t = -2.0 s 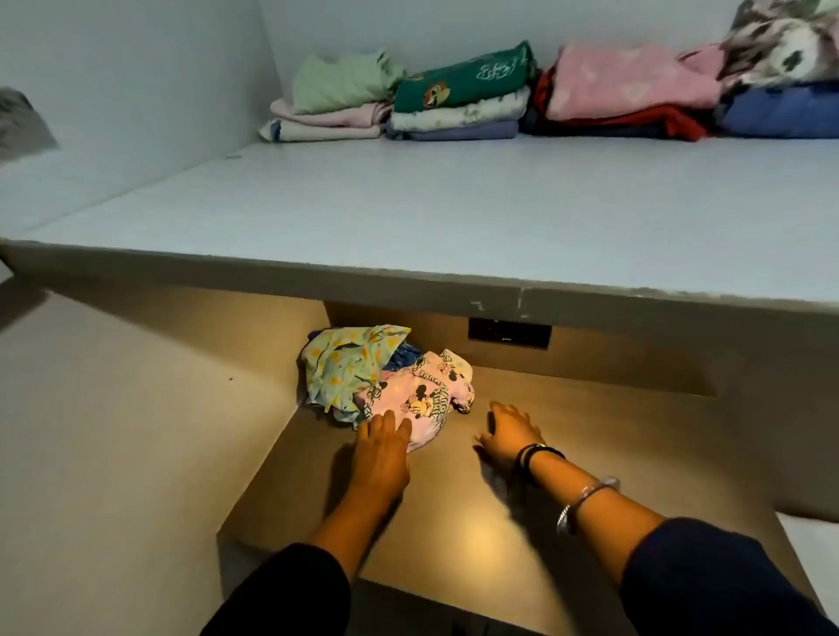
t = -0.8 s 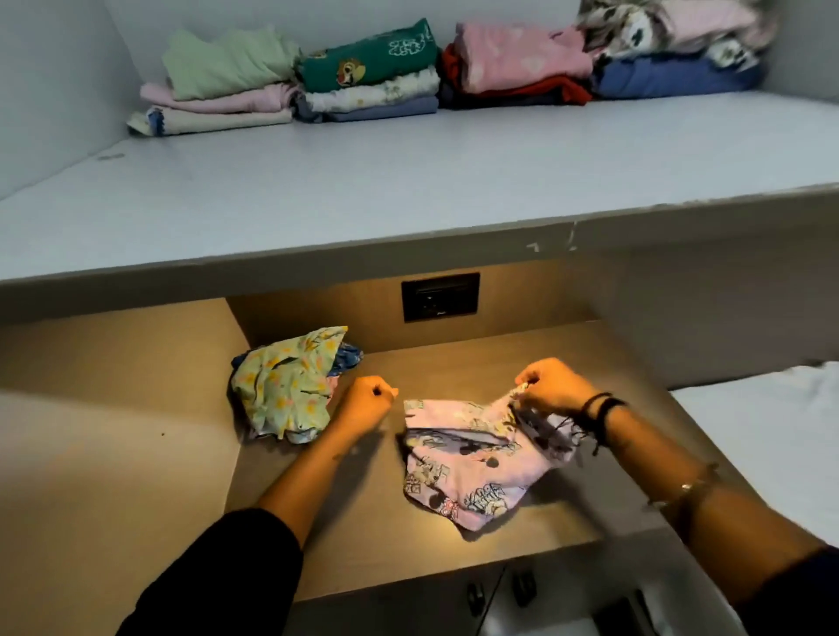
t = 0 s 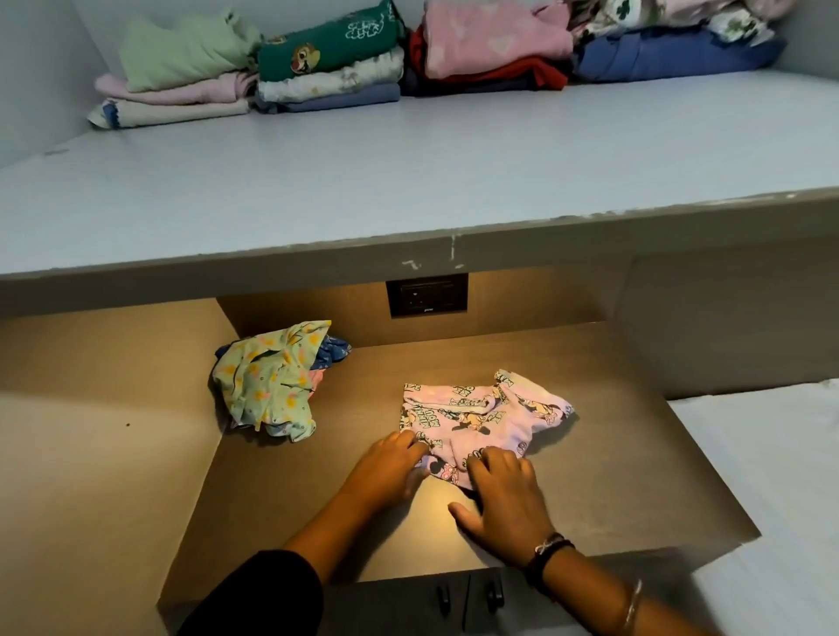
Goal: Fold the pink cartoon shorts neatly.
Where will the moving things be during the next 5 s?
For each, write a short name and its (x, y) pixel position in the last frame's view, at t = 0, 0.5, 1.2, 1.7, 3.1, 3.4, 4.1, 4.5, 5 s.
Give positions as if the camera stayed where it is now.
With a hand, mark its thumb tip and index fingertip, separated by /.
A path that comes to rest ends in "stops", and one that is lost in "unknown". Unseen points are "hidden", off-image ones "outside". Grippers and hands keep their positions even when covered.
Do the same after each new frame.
pink cartoon shorts: (475, 422) (474, 393) (477, 382) (487, 418) (505, 456) (518, 449) (534, 472) (536, 475) (548, 483)
left hand: (431, 465)/(430, 443) (412, 417)/(418, 413) (403, 328)/(405, 325) (420, 453)/(418, 452) (428, 408)/(425, 410) (508, 392)/(509, 382) (498, 397)/(502, 393) (523, 471)/(502, 466) (583, 562)/(519, 466)
right hand: (453, 509)/(469, 479) (511, 432)/(501, 407) (545, 313)/(543, 318) (554, 454)/(565, 463) (438, 476)/(435, 466) (511, 476)/(522, 487) (554, 514)/(558, 529) (572, 517)/(571, 522) (593, 524)/(593, 526)

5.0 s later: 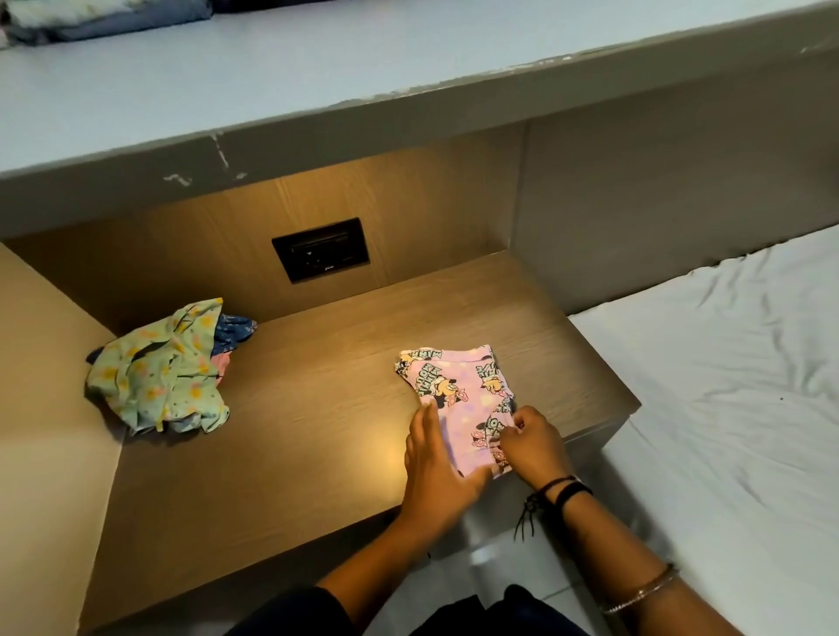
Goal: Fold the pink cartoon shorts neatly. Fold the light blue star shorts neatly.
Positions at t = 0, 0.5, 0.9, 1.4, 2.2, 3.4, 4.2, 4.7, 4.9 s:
pink cartoon shorts: (464, 407) (465, 399) (468, 410) (460, 416) (444, 406) (457, 414) (484, 358) (468, 356) (450, 404)
left hand: (500, 465)/(435, 398) (454, 436)/(422, 400) (444, 464)/(447, 439) (429, 490)/(436, 437) (432, 411)/(423, 425) (451, 381)/(430, 382) (412, 351)/(413, 350) (301, 382)/(302, 376) (213, 408)/(188, 389)
right hand: (508, 432)/(508, 433) (502, 408)/(495, 407) (492, 450)/(499, 419) (448, 518)/(442, 443) (458, 386)/(462, 378) (453, 417)/(471, 371) (498, 358)/(514, 318) (432, 343)/(428, 330) (282, 391)/(281, 366)

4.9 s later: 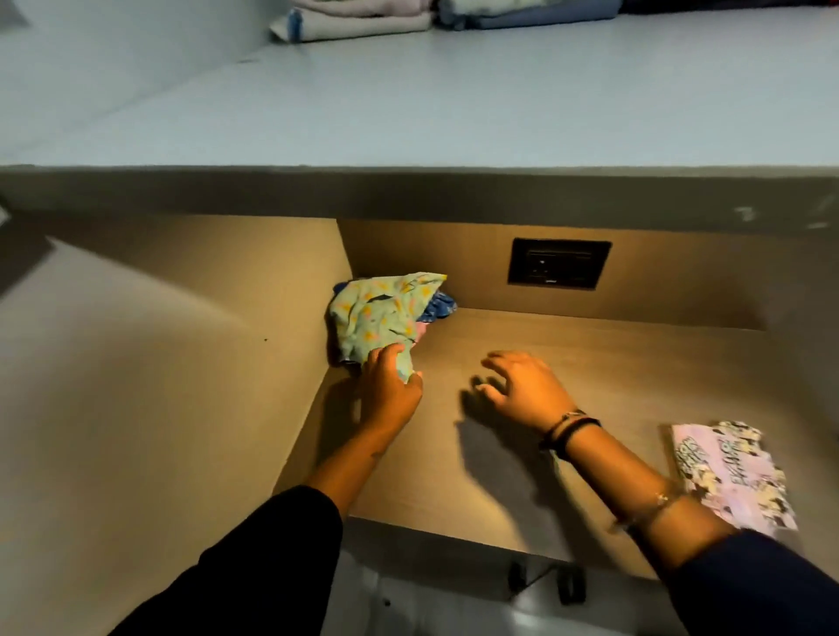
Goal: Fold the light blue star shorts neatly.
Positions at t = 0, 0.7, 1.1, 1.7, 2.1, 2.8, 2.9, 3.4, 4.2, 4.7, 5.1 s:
light blue star-print garment: (380, 315) (409, 343) (487, 388) (487, 431) (474, 445) (528, 413) (536, 392) (529, 383) (534, 478) (552, 397) (561, 374)
left hand: (416, 373)/(401, 347) (399, 368)/(373, 326) (457, 367)/(452, 366) (480, 371)/(476, 381) (499, 386)/(491, 377) (485, 389)/(479, 345) (475, 381)/(479, 347) (475, 347)/(480, 319) (465, 449)/(485, 428) (487, 365)/(498, 362) (441, 350)/(448, 351)
right hand: (481, 386)/(483, 361) (420, 316)/(410, 328) (540, 315)/(549, 339) (518, 475)/(527, 409) (495, 442)/(507, 413) (596, 352)/(615, 382) (599, 332)/(612, 361) (627, 377)/(630, 368) (498, 434)/(496, 428) (619, 278)/(605, 291) (719, 235)/(701, 246)

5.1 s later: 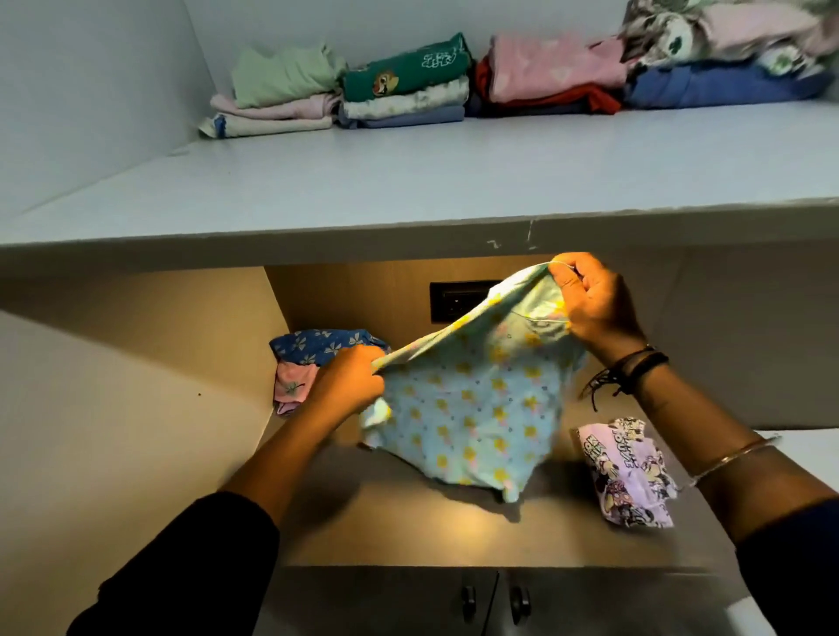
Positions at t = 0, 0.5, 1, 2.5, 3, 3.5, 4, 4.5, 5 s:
light blue star-print garment: (472, 391) (460, 355) (473, 399) (447, 440) (452, 438) (458, 444) (483, 442) (479, 443) (484, 448)
left hand: (368, 383)/(373, 383) (354, 317)/(365, 321) (338, 442)/(358, 423) (361, 420)/(352, 427) (366, 427)/(362, 436) (371, 440)/(371, 443) (411, 408)/(412, 386) (412, 418)/(398, 418) (417, 446)/(414, 445)
right hand: (557, 265)/(549, 274) (579, 265)/(567, 271) (606, 391)/(590, 398) (514, 418)/(520, 402) (433, 468)/(445, 423) (345, 476)/(368, 453) (404, 432)/(407, 457) (467, 464)/(482, 471) (401, 482)/(417, 458)

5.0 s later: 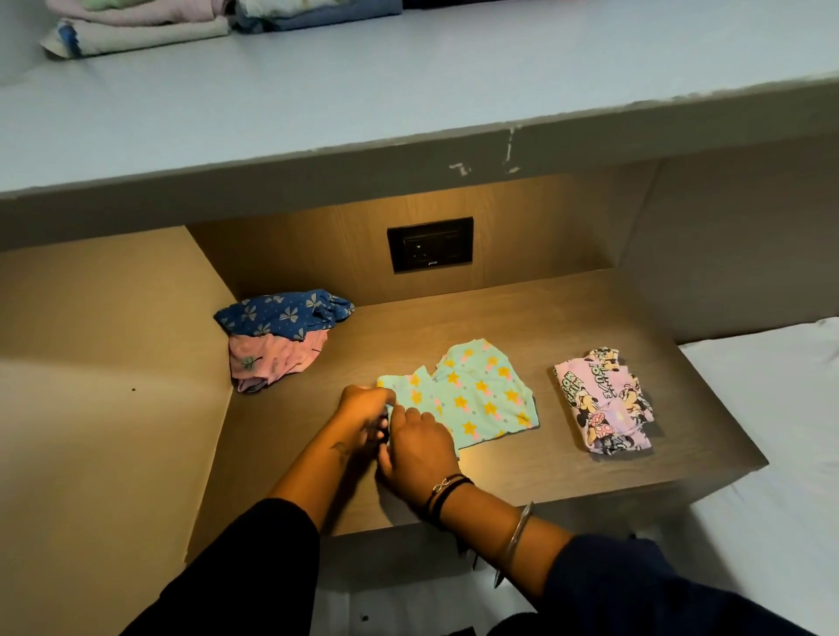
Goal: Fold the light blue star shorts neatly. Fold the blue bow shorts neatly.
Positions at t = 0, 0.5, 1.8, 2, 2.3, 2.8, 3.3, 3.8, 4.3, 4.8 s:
light blue star-print garment: (465, 397) (445, 414) (579, 353) (600, 393) (597, 395) (580, 403) (610, 397) stops
blue bow-print shorts: (285, 313) (285, 313) (285, 313) (285, 313) (285, 313) (285, 313) (298, 306) (339, 296) (414, 377) (439, 409)
left hand: (395, 403)/(392, 403) (453, 331)/(446, 360) (578, 355)/(560, 341) (595, 397)/(571, 373) (584, 389)/(571, 382) (481, 382)/(482, 394) (301, 327)/(267, 297) (306, 291)/(308, 283) (386, 328)/(427, 348) (464, 358)/(471, 343)
right hand: (383, 443)/(396, 416) (468, 410)/(457, 397) (583, 364)/(592, 340) (615, 402)/(633, 373) (616, 387)/(631, 340) (562, 372)/(567, 349) (352, 385)/(355, 350) (345, 340)/(360, 301) (444, 338)/(448, 336) (449, 343)/(458, 349)

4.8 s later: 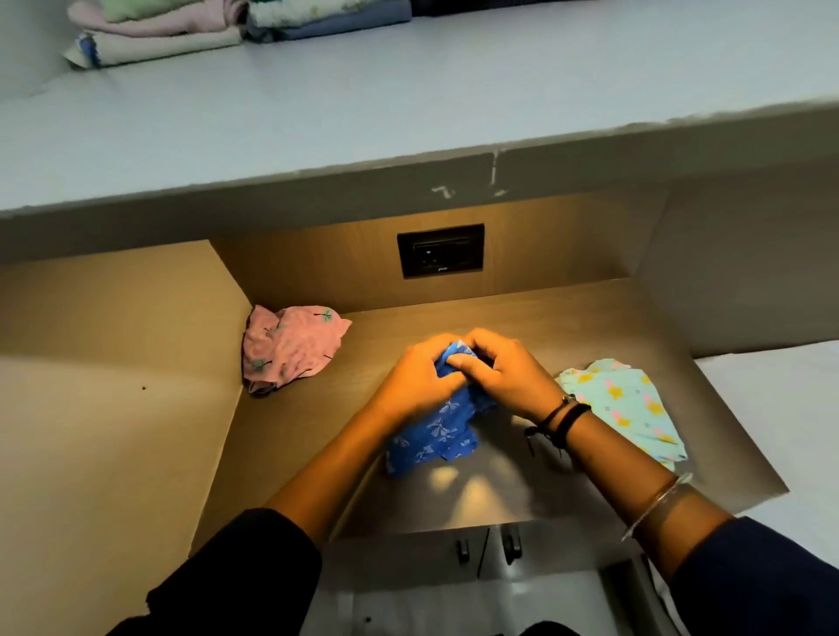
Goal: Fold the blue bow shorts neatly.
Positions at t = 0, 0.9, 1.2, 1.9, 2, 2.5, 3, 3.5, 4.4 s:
blue bow-print shorts: (439, 422) (422, 311) (416, 267) (440, 423) (439, 419) (442, 402) (445, 351) (439, 357) (460, 350)

